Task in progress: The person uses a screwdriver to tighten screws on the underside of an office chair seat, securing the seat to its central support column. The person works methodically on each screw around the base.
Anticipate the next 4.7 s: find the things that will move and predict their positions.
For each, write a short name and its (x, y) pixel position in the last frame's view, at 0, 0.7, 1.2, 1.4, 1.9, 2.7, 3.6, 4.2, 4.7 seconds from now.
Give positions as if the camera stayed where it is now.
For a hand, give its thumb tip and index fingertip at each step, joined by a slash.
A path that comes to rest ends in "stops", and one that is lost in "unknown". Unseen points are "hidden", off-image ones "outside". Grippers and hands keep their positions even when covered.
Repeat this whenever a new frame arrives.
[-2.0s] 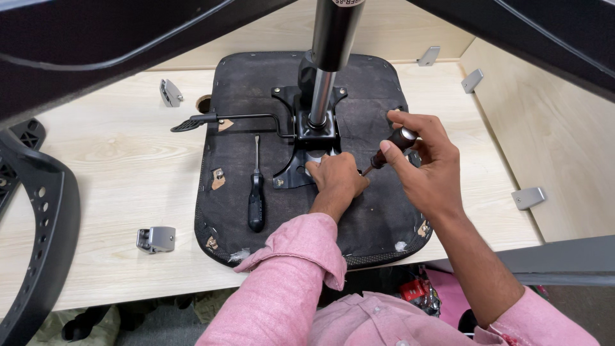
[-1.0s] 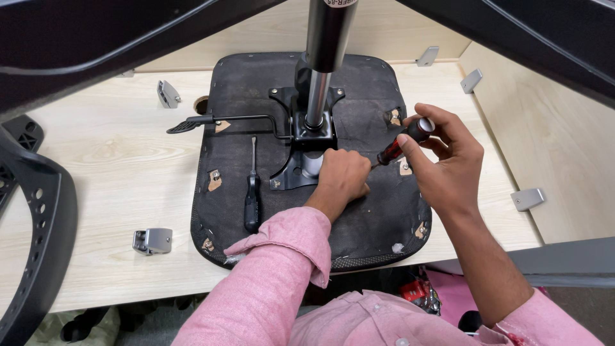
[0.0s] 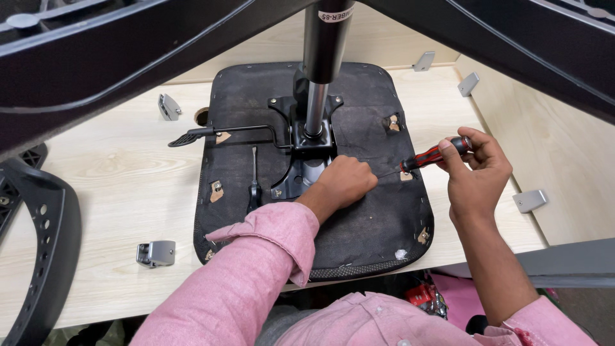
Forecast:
red and black screwdriver: (419, 161) (422, 167) (417, 165) (412, 166) (409, 171) (414, 170) (413, 174) (411, 173) (404, 168)
left hand: (363, 182)/(359, 186) (364, 182)/(360, 190) (363, 181)/(361, 185) (362, 180)/(361, 180) (361, 182)/(356, 177) (355, 195)/(349, 184) (356, 194)/(352, 186) (356, 194)/(353, 186) (361, 198)/(351, 185)
right hand: (444, 143)/(456, 131) (452, 152)/(463, 144) (448, 151)/(459, 145) (442, 155)/(454, 149) (440, 161)/(449, 158) (452, 155)/(467, 149) (443, 157)/(457, 149) (438, 164)/(456, 139) (434, 158)/(452, 130)

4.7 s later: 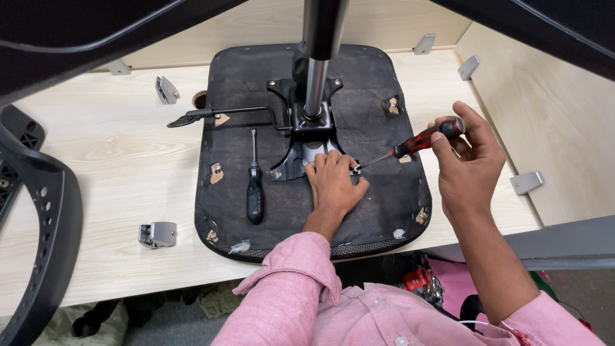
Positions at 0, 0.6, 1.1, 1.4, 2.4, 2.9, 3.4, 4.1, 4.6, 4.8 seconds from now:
red and black screwdriver: (406, 148) (400, 146) (391, 141) (387, 139) stops
left hand: (362, 182)/(353, 169) (360, 174)/(352, 166) (363, 170)/(353, 164) (363, 169)/(352, 165) (361, 172)/(352, 166) stops
right hand: (436, 137)/(454, 108) (422, 142)/(433, 109) (409, 132)/(425, 100) (401, 130)/(411, 96) (390, 122)/(402, 96) (395, 121)/(405, 93) (392, 121)/(402, 94) (405, 122)/(420, 87) (398, 127)/(405, 92) (394, 125)/(403, 88)

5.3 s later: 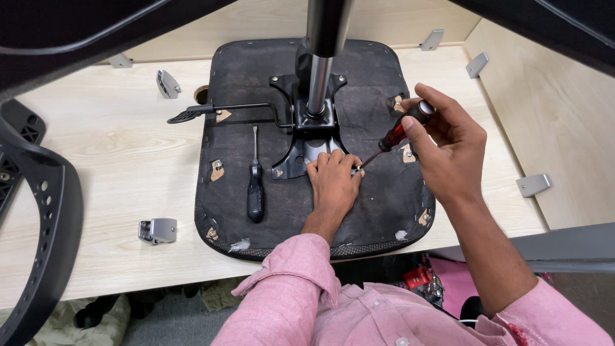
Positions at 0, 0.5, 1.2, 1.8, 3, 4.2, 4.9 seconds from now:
right hand: (406, 122)/(416, 90) (416, 120)/(416, 98) (402, 119)/(405, 96) (414, 112)/(422, 90) (411, 113)/(413, 90) (408, 118)/(405, 94) (392, 128)/(402, 98)

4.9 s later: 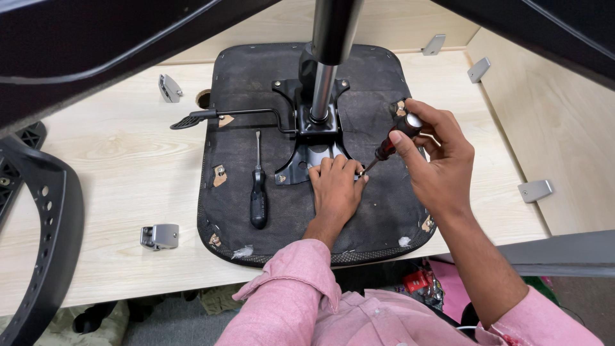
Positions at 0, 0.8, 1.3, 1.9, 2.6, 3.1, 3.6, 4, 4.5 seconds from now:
red and black screwdriver: (387, 148) (387, 144) (387, 148) (389, 149) (396, 151) (404, 145) (396, 148) stops
right hand: (393, 136)/(404, 107) (403, 129)/(410, 99) (391, 135)/(406, 109) (395, 135)/(407, 111) (408, 132)/(419, 109) (421, 132)/(435, 104) (412, 135)/(423, 107) (405, 138)/(414, 109) (407, 140)/(417, 111)

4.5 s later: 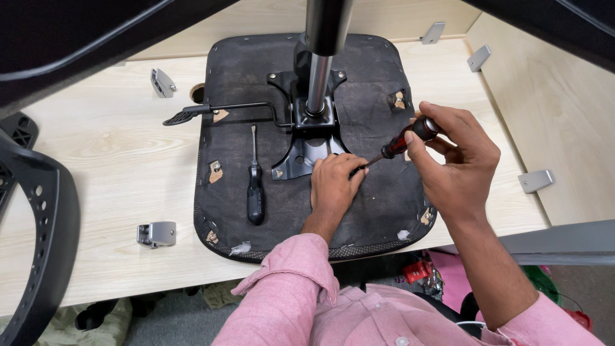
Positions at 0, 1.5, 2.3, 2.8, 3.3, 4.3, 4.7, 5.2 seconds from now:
left hand: (365, 169)/(363, 162) (364, 178)/(358, 155) (371, 182)/(362, 156) (370, 182)/(363, 156) (369, 181)/(362, 156) (369, 183)/(361, 158) (368, 183)/(361, 158) (361, 174)/(361, 158)

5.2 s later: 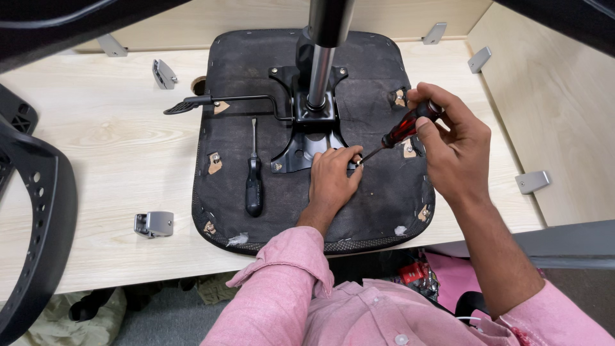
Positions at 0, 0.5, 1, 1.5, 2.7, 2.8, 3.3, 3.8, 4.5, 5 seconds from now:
red and black screwdriver: (396, 136) (397, 139) (420, 145) (409, 156) (412, 155) (412, 155) (421, 146) (411, 152) stops
left hand: (360, 168)/(360, 152) (364, 162)/(364, 149) (365, 160)/(361, 154) (367, 161)/(355, 157) (370, 161)/(365, 144) (370, 163)/(363, 145) (370, 169)/(370, 161) (366, 172)/(362, 165) (371, 157)/(356, 156) (367, 157)/(352, 159)
right hand: (419, 120)/(418, 87) (408, 127)/(416, 104) (453, 129)/(467, 114) (451, 152)/(449, 153) (458, 154)/(453, 155) (458, 154)/(453, 155) (464, 156)/(453, 160) (453, 157)/(450, 158) (455, 157)/(451, 158) (450, 157)/(446, 157)

